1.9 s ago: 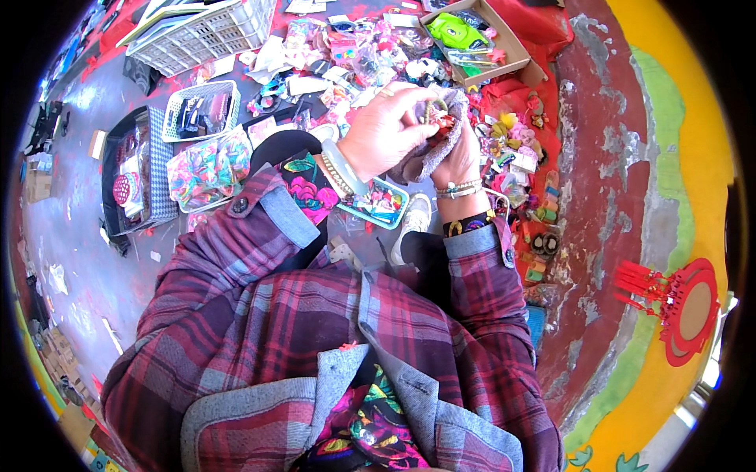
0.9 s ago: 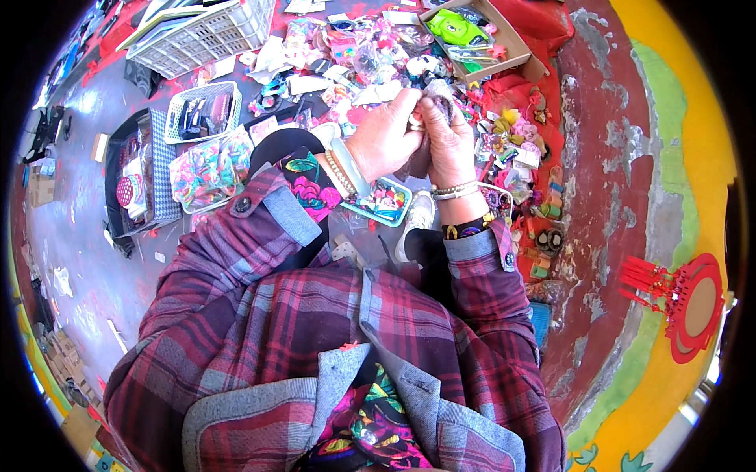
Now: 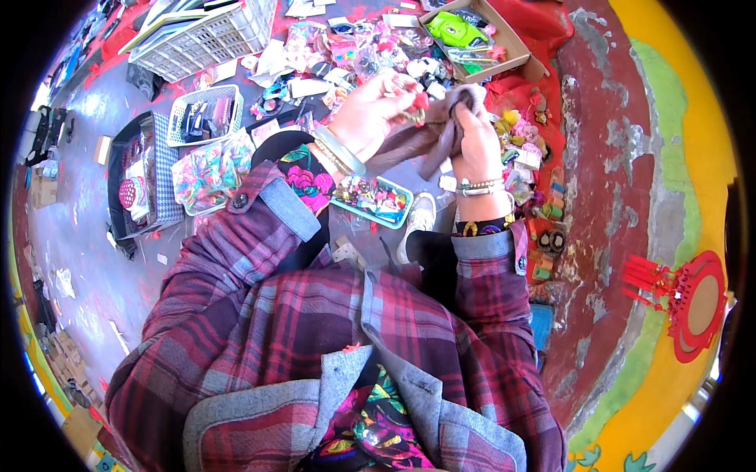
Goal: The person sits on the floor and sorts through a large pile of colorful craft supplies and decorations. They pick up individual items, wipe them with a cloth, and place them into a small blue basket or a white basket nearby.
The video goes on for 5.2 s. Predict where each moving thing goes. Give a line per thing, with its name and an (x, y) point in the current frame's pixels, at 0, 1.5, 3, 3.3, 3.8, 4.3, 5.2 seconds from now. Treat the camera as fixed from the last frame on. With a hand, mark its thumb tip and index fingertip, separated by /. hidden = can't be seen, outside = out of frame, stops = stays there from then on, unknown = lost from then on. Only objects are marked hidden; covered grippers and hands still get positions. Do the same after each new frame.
gray-purple cloth: (439, 130) (420, 133) (325, 133) (302, 177) (265, 117) (266, 105) (295, 102)
hair tie with red ornament: (418, 104) (440, 100) hidden hidden hidden hidden hidden
left hand: (407, 94)/(416, 84) (427, 116)/(435, 90) (322, 77)/(343, 81) (296, 118)/(326, 132) (243, 98)/(269, 110) (243, 88)/(267, 102) (266, 77)/(289, 97)
right hand: (461, 105)/(456, 89) (458, 93)/(445, 90) (528, 215)/(525, 214) (483, 127)/(479, 122) (383, 80)/(393, 84) (383, 81)/(386, 81) (466, 114)/(471, 112)

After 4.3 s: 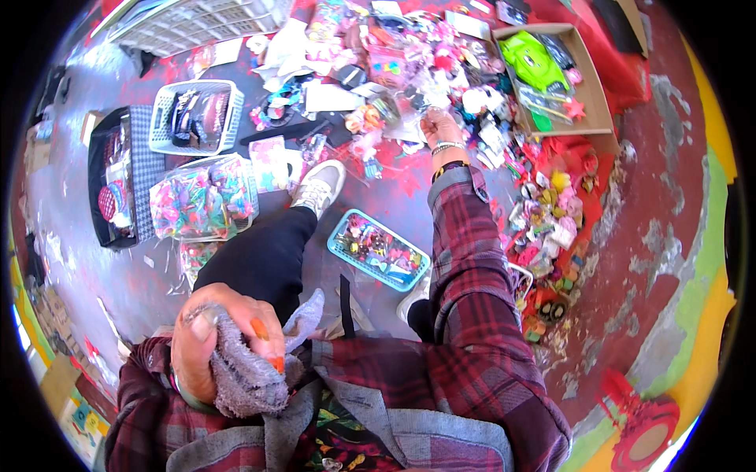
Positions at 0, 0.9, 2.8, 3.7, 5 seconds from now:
gray-purple cloth: (246, 368) (295, 363) (307, 380) (311, 357) (305, 375)
card with blue dotted bow: hidden (493, 144) (483, 154) (588, 220) hidden
small white accessory card: hidden hidden hidden (545, 182) (521, 208)
left hand: (193, 313)/(242, 329) (229, 308)/(281, 328) (253, 319)/(300, 338) (255, 283)/(296, 309) (250, 316)/(295, 335)
right hand: (429, 108)/(433, 108) (515, 167)/(521, 164) (489, 158)/(483, 155) (573, 222)/(575, 226) (496, 197)/(497, 193)

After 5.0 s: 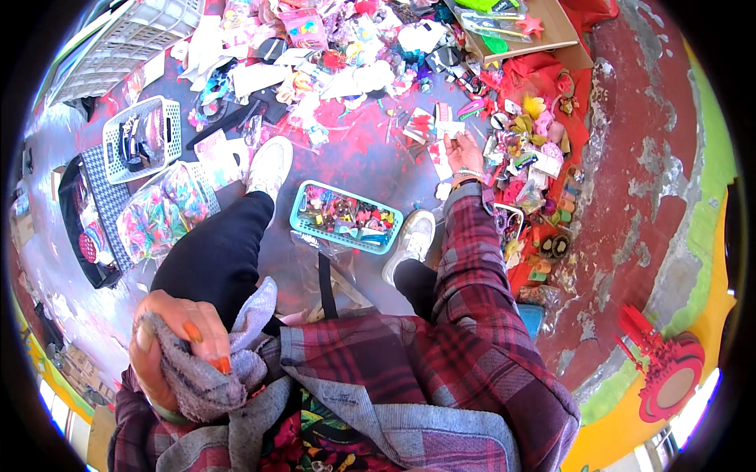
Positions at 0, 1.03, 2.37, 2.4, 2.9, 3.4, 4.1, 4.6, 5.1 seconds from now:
gray-purple cloth: (201, 375) (210, 369) (215, 346) (217, 345) (212, 362) (219, 369) (224, 366) (223, 370) (236, 376)
card of snap hair clips: (418, 125) (418, 125) (418, 125) (418, 125) (418, 125) (418, 125) (418, 125) (417, 133) (510, 142)
left hand: (134, 323)/(187, 336) (138, 319)/(190, 330) (142, 288)/(194, 301) (142, 286)/(193, 299) (144, 302)/(195, 317) (152, 311)/(204, 325) (156, 309)/(209, 322) (151, 316)/(199, 327) (159, 308)/(206, 323)
right hand: (461, 134)/(462, 130) (448, 123)/(452, 123) (461, 115)/(472, 116) (460, 114)/(470, 117) (463, 134)/(460, 134) (481, 138)/(476, 138) (473, 122)/(473, 119) (423, 134)/(435, 125) (515, 145)/(516, 145)

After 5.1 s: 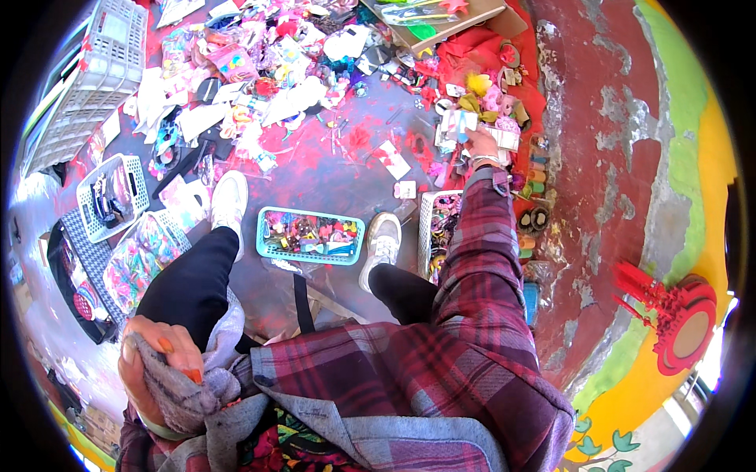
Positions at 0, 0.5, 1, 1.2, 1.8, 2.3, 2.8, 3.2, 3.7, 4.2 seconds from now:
gray-purple cloth: (189, 389) (204, 331) (218, 244) (210, 269) (212, 274) (216, 256) (225, 250) (233, 244) (238, 265) (220, 326)
card of snap hair clips: (458, 125) (471, 101) stops
white card with small ornaments: hidden hidden hidden hidden hidden hidden hidden hidden (523, 126) (534, 142)
left hand: (122, 336)/(160, 346) (133, 269)/(170, 271) (156, 170)/(186, 168) (152, 198)/(180, 199) (160, 215)/(185, 219) (166, 192)/(188, 197) (184, 193)/(203, 198) (188, 184)/(212, 191) (190, 202)/(215, 209) (186, 281)/(194, 262)
right hand: (466, 127)/(468, 127) (512, 133)/(515, 133) (498, 110)/(500, 108) (488, 112)/(489, 108) (505, 120)/(506, 125) (499, 126)/(506, 127) (507, 122)/(507, 121) (509, 122)/(512, 124) (521, 137)/(528, 141) (528, 162)/(533, 162)

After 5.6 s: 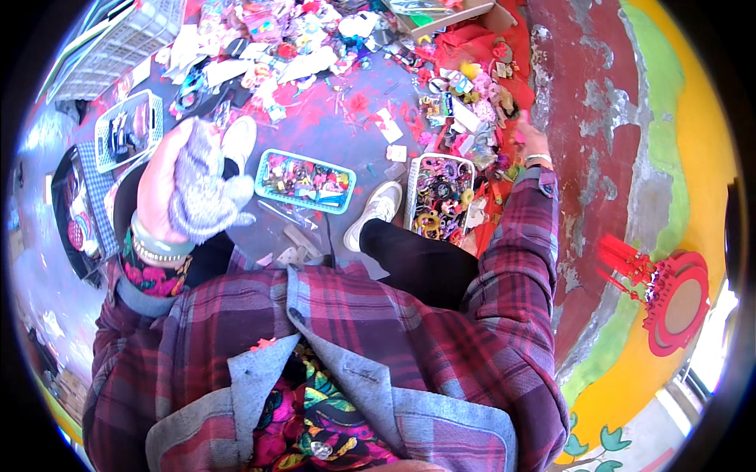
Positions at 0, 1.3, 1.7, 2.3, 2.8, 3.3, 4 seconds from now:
gray-purple cloth: (208, 189) (110, 266) (140, 259) (138, 199) (151, 172) (172, 122) (192, 111)
white card with red decoration: (387, 125) hidden hidden (390, 123) (355, 79) stops
left hand: (184, 125)/(211, 127) (79, 249)/(75, 204) (113, 204)/(143, 203) (117, 187)/(144, 185) (132, 150)/(157, 163) (157, 100)/(177, 121) (175, 89)/(194, 107)
right hand: (517, 119)/(513, 126) (407, 88)/(402, 86) (435, 107)/(435, 102) (390, 136)/(399, 133) (393, 95)/(396, 96) (374, 81)/(376, 78) (374, 73)/(379, 62)

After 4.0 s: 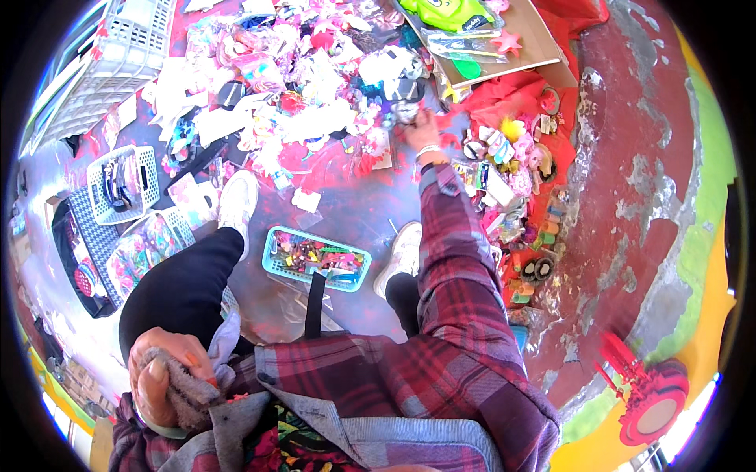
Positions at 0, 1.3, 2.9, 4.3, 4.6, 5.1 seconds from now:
gray-purple cloth: (189, 387) (169, 388) (168, 358) (160, 361) (157, 328) (163, 343)
cardboard box with green toy: (487, 40) (502, 16) (510, 18) stops
dark red bead bracelet: hidden hidden hidden (436, 77) (438, 83) (392, 79)
pink accessory packet: hidden hidden hidden (393, 86) (393, 86) (355, 106)
left hand: (153, 360)/(183, 361) (144, 361)/(171, 364) (136, 327)/(171, 330) (129, 329)/(160, 333) (125, 293)/(154, 298) (128, 306)/(159, 312)
right hand: (403, 125)/(411, 109) (517, 94)/(513, 93) (474, 59)/(475, 56) (439, 78)/(443, 73) (454, 72)/(470, 55) (375, 98)/(385, 88)

